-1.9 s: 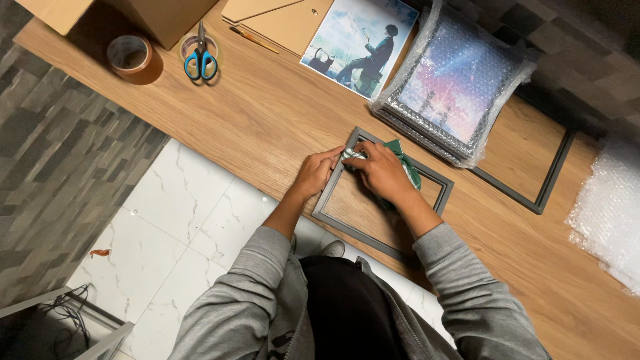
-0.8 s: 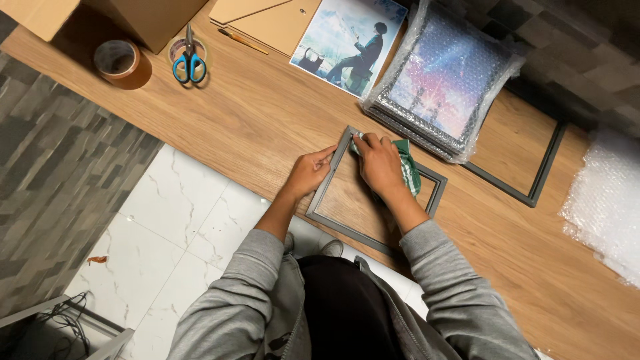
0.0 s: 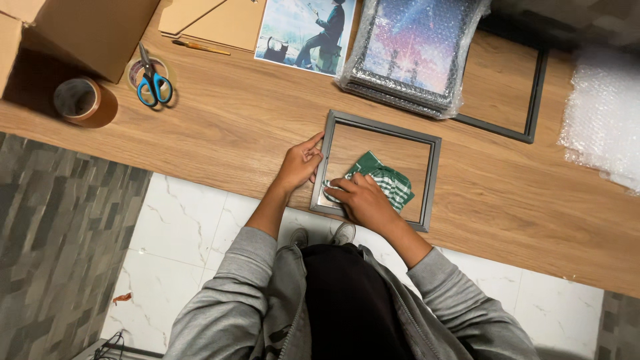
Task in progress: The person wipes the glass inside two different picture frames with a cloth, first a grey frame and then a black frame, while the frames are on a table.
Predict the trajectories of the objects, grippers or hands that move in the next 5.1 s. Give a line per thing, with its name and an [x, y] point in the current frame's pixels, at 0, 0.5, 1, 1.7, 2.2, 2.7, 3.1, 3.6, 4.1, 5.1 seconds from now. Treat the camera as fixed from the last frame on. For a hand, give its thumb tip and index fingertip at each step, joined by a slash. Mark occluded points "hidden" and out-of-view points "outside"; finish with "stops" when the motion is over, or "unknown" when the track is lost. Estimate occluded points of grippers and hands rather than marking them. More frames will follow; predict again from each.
black picture frame with glass and grey back: [376, 171] [376, 172] [375, 174] [376, 172] [379, 174] [378, 175] [383, 175] [386, 179] [388, 178] [387, 169]
green and white checked cloth: [380, 182] [384, 170] [378, 185] [389, 191] [401, 190] [450, 185] [449, 189] [448, 198] [449, 227] [431, 169]
left hand: [319, 157]/[323, 134] [318, 157]/[322, 135] [320, 156]/[323, 134] [318, 153]/[322, 133] [332, 163]/[323, 133] [326, 162]/[323, 133] [326, 163]/[328, 152] [326, 163]/[330, 153] [329, 163]/[331, 151] [326, 163]/[330, 144]
right hand: [342, 198]/[331, 191] [340, 169]/[331, 156] [340, 190]/[329, 178] [353, 209]/[339, 206] [360, 184]/[354, 166] [423, 163]/[429, 148] [431, 164]/[440, 150] [429, 177]/[434, 163] [416, 224]/[421, 204] [396, 161]/[396, 140]

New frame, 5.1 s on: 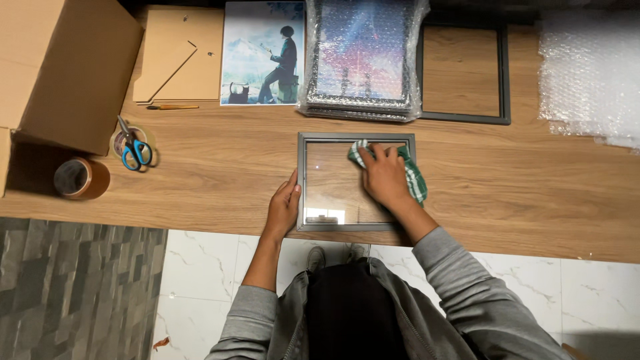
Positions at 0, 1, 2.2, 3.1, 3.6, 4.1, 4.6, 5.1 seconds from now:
black picture frame with glass and grey back: [357, 181] [358, 183] [368, 189] [383, 196] [419, 203] [516, 198] [505, 190] [499, 150]
green and white checked cloth: [402, 172] [427, 175] [480, 189] [475, 189] stops
left hand: [297, 188]/[297, 169] [297, 188]/[297, 170] [297, 209]/[313, 177] [323, 212]/[339, 183] [374, 195]/[383, 196] [516, 190]/[520, 182] [554, 183]/[543, 171] [586, 129]/[559, 119]
right hand: [365, 171]/[360, 151] [402, 170]/[396, 154] [438, 190]/[446, 164] [334, 248]/[337, 239] [389, 270]/[392, 254] [545, 262]/[540, 242] [529, 241]/[519, 211] [531, 225]/[484, 200]

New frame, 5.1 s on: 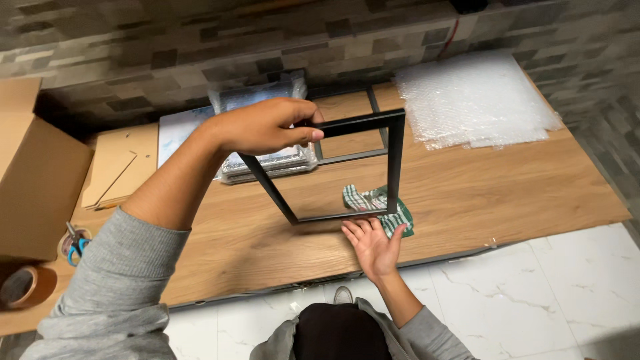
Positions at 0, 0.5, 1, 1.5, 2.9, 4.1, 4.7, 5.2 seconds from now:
black picture frame with glass and grey back: [330, 170] [260, 191] [257, 218] [257, 221] [256, 224] stops
left hand: [318, 140]/[311, 139] [208, 175]/[214, 181] [200, 223]/[210, 223] [202, 226]/[211, 227] [204, 229]/[213, 230] [203, 226]/[210, 228] [203, 228]/[210, 230] [197, 232]/[206, 229]
right hand: [408, 225]/[369, 215] [340, 192]/[325, 201] [315, 198]/[313, 198] [308, 200]/[307, 200] [304, 201]/[309, 198] [308, 204]/[311, 201] [305, 204]/[310, 196] [355, 219]/[365, 196]

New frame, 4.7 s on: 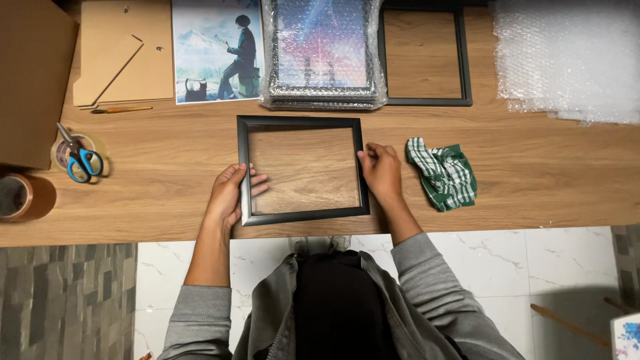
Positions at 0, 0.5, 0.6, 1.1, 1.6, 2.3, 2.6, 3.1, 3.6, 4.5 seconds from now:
black picture frame with glass and grey back: [303, 169] [300, 167] [299, 168] [293, 174] [288, 174] [297, 169] stops
green and white checked cloth: [443, 175] [434, 166] [435, 162] [299, 189] [284, 190] [292, 168] [293, 168] [302, 148] [306, 149] [310, 155]
left hand: [244, 165]/[251, 167] [234, 166]/[245, 164] [232, 166]/[243, 166] [232, 175]/[241, 172] [231, 175]/[239, 173] [239, 172]/[247, 168] stops
right hand: [365, 153]/[370, 145] [418, 180]/[436, 157] [427, 176]/[439, 159] [306, 219]/[274, 204] [274, 223]/[251, 210] [261, 190]/[245, 179] [262, 192]/[248, 181] [265, 150]/[254, 136] [268, 152]/[257, 137] [268, 162]/[255, 149]

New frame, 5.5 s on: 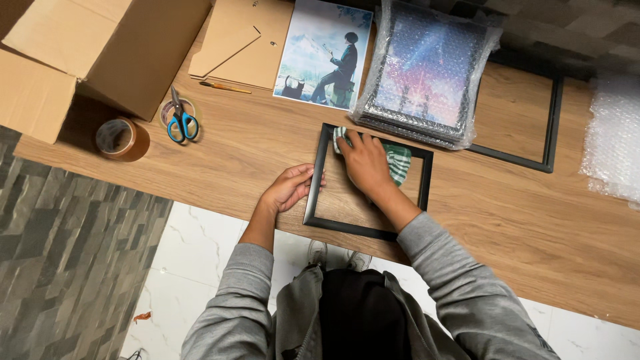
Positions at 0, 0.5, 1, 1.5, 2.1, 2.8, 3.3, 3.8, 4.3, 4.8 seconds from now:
green and white checked cloth: [383, 160] [374, 183] [374, 192] [405, 194] [453, 204] [458, 182] [440, 194] [407, 171] [396, 165] [392, 163]
right hand: [349, 150]/[340, 141] [336, 196]/[326, 185] [347, 222]/[332, 219] [384, 230]/[372, 227] [417, 231]/[416, 226] [419, 171]/[418, 163] [399, 198]/[396, 190] [362, 163]/[358, 152] [352, 161]/[348, 147] [346, 160]/[343, 144]

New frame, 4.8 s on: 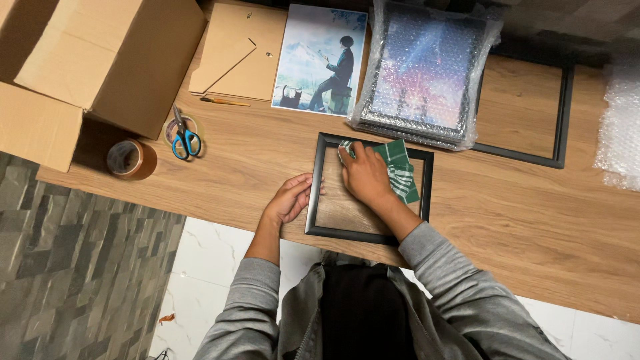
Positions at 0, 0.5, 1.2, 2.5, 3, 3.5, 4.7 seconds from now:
green and white checked cloth: [391, 170] [414, 176] [410, 204] [434, 237] [371, 224] [439, 246] [451, 248]
right hand: [345, 170]/[341, 153] [371, 172]/[369, 156] [369, 188]/[375, 172] [395, 218]/[400, 200] [332, 225]/[327, 205] [401, 229]/[398, 215] [406, 234]/[403, 226]

